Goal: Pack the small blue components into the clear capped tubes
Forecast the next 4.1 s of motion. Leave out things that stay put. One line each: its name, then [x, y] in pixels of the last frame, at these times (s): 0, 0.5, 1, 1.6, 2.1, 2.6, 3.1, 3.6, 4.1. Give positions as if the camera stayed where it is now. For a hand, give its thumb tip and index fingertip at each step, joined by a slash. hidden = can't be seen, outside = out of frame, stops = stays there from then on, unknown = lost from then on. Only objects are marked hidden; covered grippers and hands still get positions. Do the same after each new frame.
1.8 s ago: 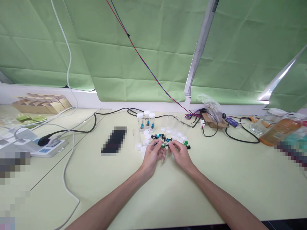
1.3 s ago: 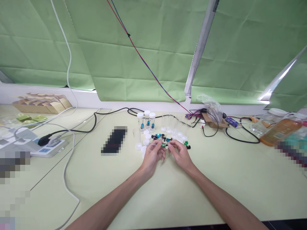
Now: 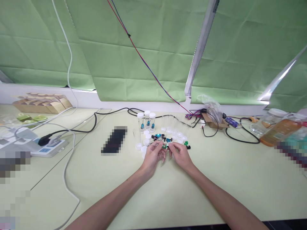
right hand: [169, 144]/[170, 153] [168, 146]/[167, 145] [170, 143]/[169, 152] [169, 145]/[168, 147] [169, 145]/[167, 143] [169, 146]/[167, 145] [168, 147]/[167, 143] stops

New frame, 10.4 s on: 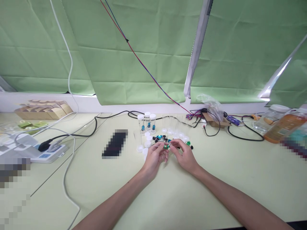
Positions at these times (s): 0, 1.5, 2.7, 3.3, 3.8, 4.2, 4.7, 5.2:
right hand: [171, 147]/[170, 144] [171, 148]/[169, 143] [171, 148]/[169, 144] [170, 149]/[169, 144] [170, 148]/[168, 146] [171, 146]/[169, 150] [170, 149]/[169, 146] [171, 146]/[171, 152]

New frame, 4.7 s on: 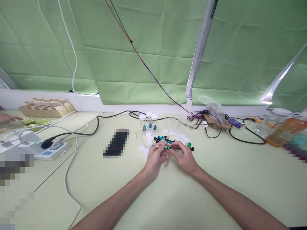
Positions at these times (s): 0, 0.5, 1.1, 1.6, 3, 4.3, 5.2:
right hand: [171, 150]/[170, 147] [172, 147]/[172, 153] [171, 149]/[170, 148] [172, 148]/[171, 152] [171, 150]/[170, 149] [172, 147]/[173, 156] [171, 148]/[171, 153]

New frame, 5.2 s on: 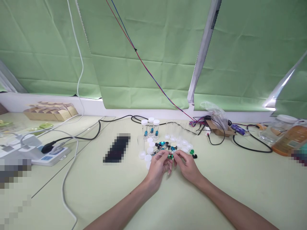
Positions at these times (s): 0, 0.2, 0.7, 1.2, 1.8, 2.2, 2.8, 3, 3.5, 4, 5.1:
right hand: [174, 155]/[174, 160] [173, 158]/[172, 154] [174, 155]/[176, 165] [173, 158]/[172, 155] [174, 155]/[173, 159] [174, 157]/[172, 155] [173, 157]/[173, 154] [173, 157]/[172, 154] [175, 154]/[175, 163] [174, 157]/[172, 154] [174, 157]/[171, 155]

